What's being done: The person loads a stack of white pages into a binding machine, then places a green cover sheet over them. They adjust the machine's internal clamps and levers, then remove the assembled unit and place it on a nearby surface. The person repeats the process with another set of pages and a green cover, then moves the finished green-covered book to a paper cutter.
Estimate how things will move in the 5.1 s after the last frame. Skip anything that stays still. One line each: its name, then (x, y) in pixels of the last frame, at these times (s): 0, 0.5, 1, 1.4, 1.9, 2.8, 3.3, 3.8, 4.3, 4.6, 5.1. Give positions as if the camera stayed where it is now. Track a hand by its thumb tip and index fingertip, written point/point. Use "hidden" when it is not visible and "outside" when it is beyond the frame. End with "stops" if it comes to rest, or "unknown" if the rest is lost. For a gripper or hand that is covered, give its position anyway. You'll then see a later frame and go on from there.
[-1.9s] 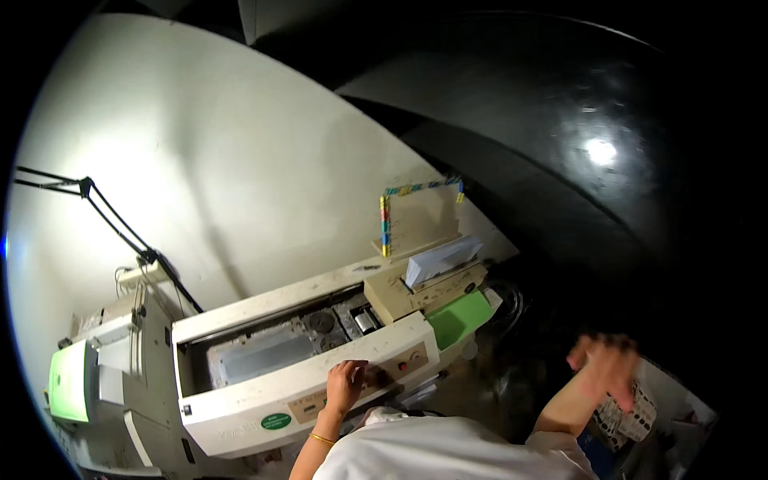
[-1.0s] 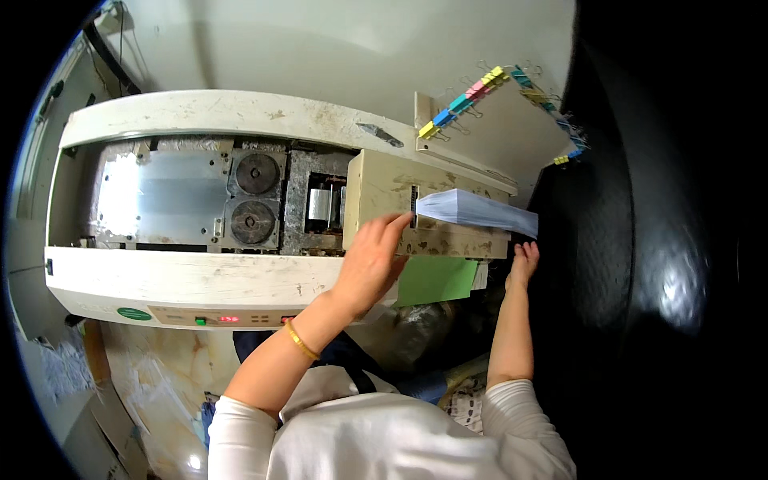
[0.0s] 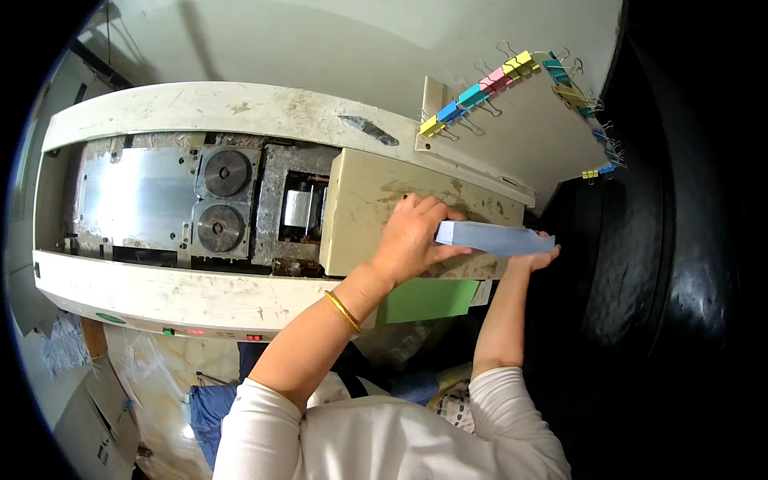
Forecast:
book of white pages with green cover: (492, 239) (498, 239) (499, 239) (499, 240) (499, 239) (499, 240) (500, 239) (498, 240) (499, 240) (494, 241) (471, 235)
left hand: (463, 250)/(452, 222) (487, 241)/(468, 225) (488, 242)/(468, 227) (488, 243)/(469, 227) (487, 242)/(468, 227) (486, 243)/(468, 229) (486, 241)/(468, 227) (484, 240)/(468, 227) (482, 240)/(466, 227) (477, 241)/(463, 228) (481, 251)/(460, 224)
right hand: (560, 249)/(543, 238) (563, 249)/(544, 230) (568, 249)/(547, 234) (565, 247)/(549, 233) (566, 247)/(548, 237) (562, 241)/(546, 237) (559, 239)/(546, 239) (556, 239)/(545, 242) (557, 240)/(544, 241) (553, 241)/(541, 242) (483, 249)/(510, 207)

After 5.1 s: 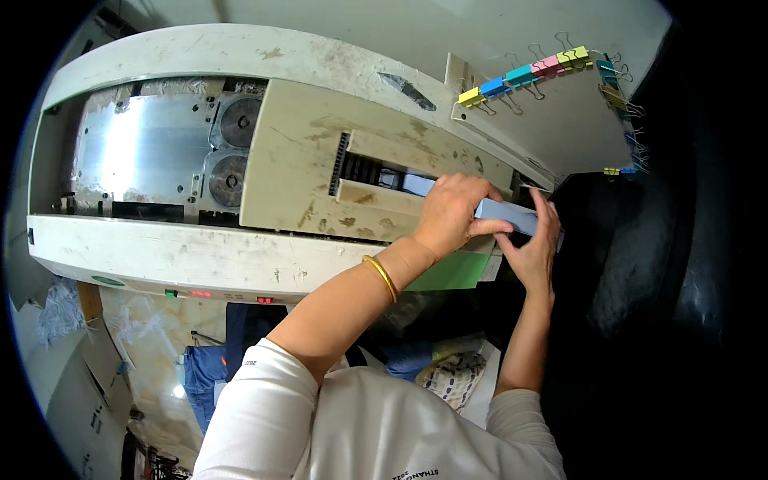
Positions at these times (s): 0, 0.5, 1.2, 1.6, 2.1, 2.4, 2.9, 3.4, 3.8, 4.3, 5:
book of white pages with green cover: (498, 212) (470, 195) (466, 194) (495, 232) (507, 299) (494, 308) (386, 145) (413, 164) (450, 179) (453, 126) (99, 183)
left hand: (509, 229)/(491, 200) (248, 245)/(247, 224) (211, 239)/(214, 223) (249, 250)/(257, 228) (462, 225)/(465, 245) (383, 209)/(393, 231) (152, 246)/(163, 225) (160, 293)/(156, 254) (174, 300)/(175, 285) (116, 265)/(128, 244) (50, 260)/(52, 258)
right hand: (504, 227)/(538, 190) (512, 226)/(513, 201) (514, 218)/(507, 191) (548, 268)/(545, 245) (575, 362)/(583, 338) (574, 393)/(593, 368) (550, 212)/(533, 170) (509, 169)/(486, 141) (534, 191)/(513, 161) (509, 143)/(485, 117) (98, 107)/(111, 100)

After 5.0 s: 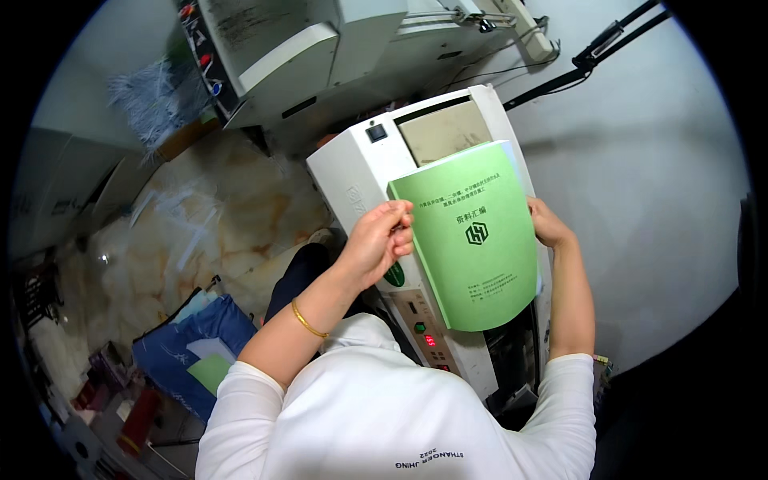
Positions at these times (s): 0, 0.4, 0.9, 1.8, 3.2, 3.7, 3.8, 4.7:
left hand: (400, 203)/(408, 209) (474, 239)/(466, 250) (484, 245)/(481, 239) (442, 174)/(443, 171) (469, 258)/(461, 255) (474, 262)/(463, 259) (473, 261)/(463, 257) (471, 267)/(469, 266)
right hand: (510, 210)/(501, 202) (477, 242)/(494, 201) (471, 255)/(486, 242) (432, 227)/(471, 216) (500, 384)/(501, 381) (498, 350)/(501, 351) (497, 349)/(500, 350) (503, 371)/(502, 371)

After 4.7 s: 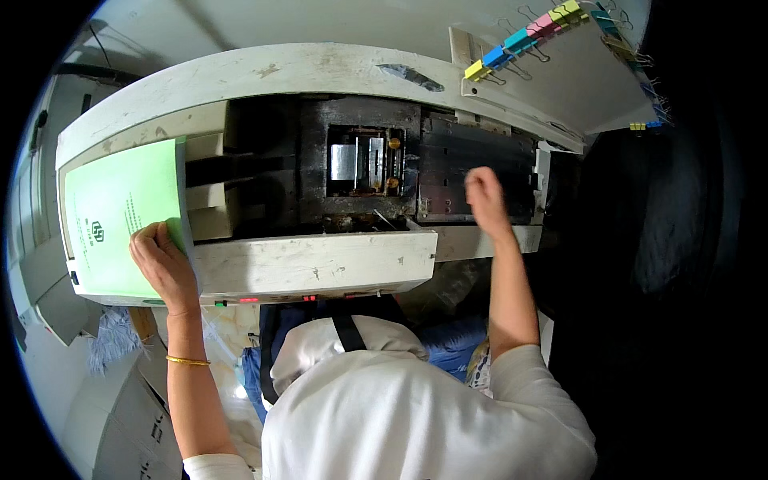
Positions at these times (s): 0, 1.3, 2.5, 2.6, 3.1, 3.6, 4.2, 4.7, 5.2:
small gray metal blade: (410, 77) (410, 77) (404, 76) (414, 71) (477, 159) (492, 192) (482, 195) (463, 193) (419, 186)
left hand: (162, 227)/(160, 230) (187, 236)/(180, 241) (375, 141)/(357, 149) (375, 133)/(355, 142) (352, 145)/(354, 140) (365, 144)/(353, 135) (356, 142)/(367, 132) (353, 152)/(360, 140) (425, 180)/(414, 166)
right hand: (464, 180)/(463, 182) (372, 141)/(375, 138) (407, 85)/(416, 79) (408, 84)/(419, 81) (472, 160)/(474, 160) (490, 191)/(489, 189) (480, 194)/(478, 193) (460, 194)/(459, 194) (417, 197)/(422, 194)

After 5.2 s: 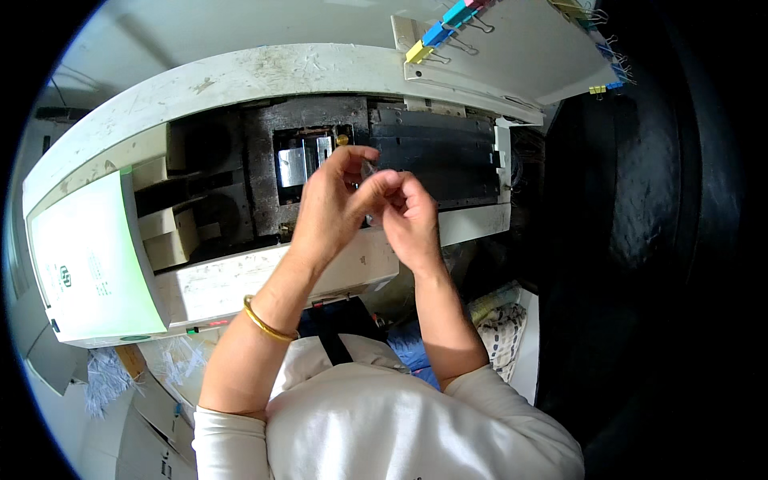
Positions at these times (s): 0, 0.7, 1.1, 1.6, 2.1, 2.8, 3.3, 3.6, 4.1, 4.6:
small gray metal blade: (371, 180) (395, 252) (406, 246) (394, 194) (384, 172) (367, 146) (368, 176) (370, 143) (363, 146) (342, 65)
left hand: (375, 173)/(363, 160) (386, 236)/(387, 225) (391, 231)/(397, 226) (270, 250)/(270, 241) (261, 261)/(259, 252) (249, 257)/(247, 247) (245, 258)/(244, 247) (248, 257)/(246, 244) (254, 257)/(249, 246) (268, 262)/(256, 254)
right hand: (371, 192)/(376, 189) (393, 253)/(400, 250) (407, 243)/(413, 241) (392, 192)/(395, 189) (380, 167)/(382, 165) (386, 144)/(372, 140) (386, 167)/(374, 170) (380, 150)/(372, 142) (375, 139)/(369, 136) (358, 59)/(350, 53)

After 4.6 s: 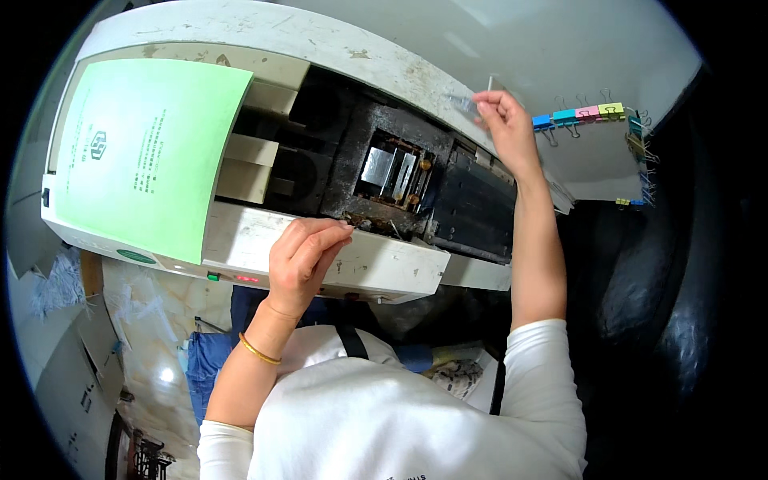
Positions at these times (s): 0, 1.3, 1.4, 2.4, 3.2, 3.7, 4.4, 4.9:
book of white pages with green cover: (144, 156) (144, 156) (144, 156) (144, 156) (144, 156) (144, 156) (131, 151) (99, 202)
left hand: (343, 240)/(345, 228) (313, 233)/(325, 220) (314, 233)/(326, 221) (384, 143)/(383, 137) (376, 147)/(377, 145) (384, 177)/(384, 175) (157, 268)/(163, 254) (132, 237)/(142, 217)
right hand: (477, 109)/(470, 100) (514, 224)/(515, 227) (513, 226)/(515, 228) (401, 140)/(405, 136) (392, 156)/(394, 153) (418, 156)/(415, 164) (260, 119)/(267, 130) (243, 213)/(258, 174)

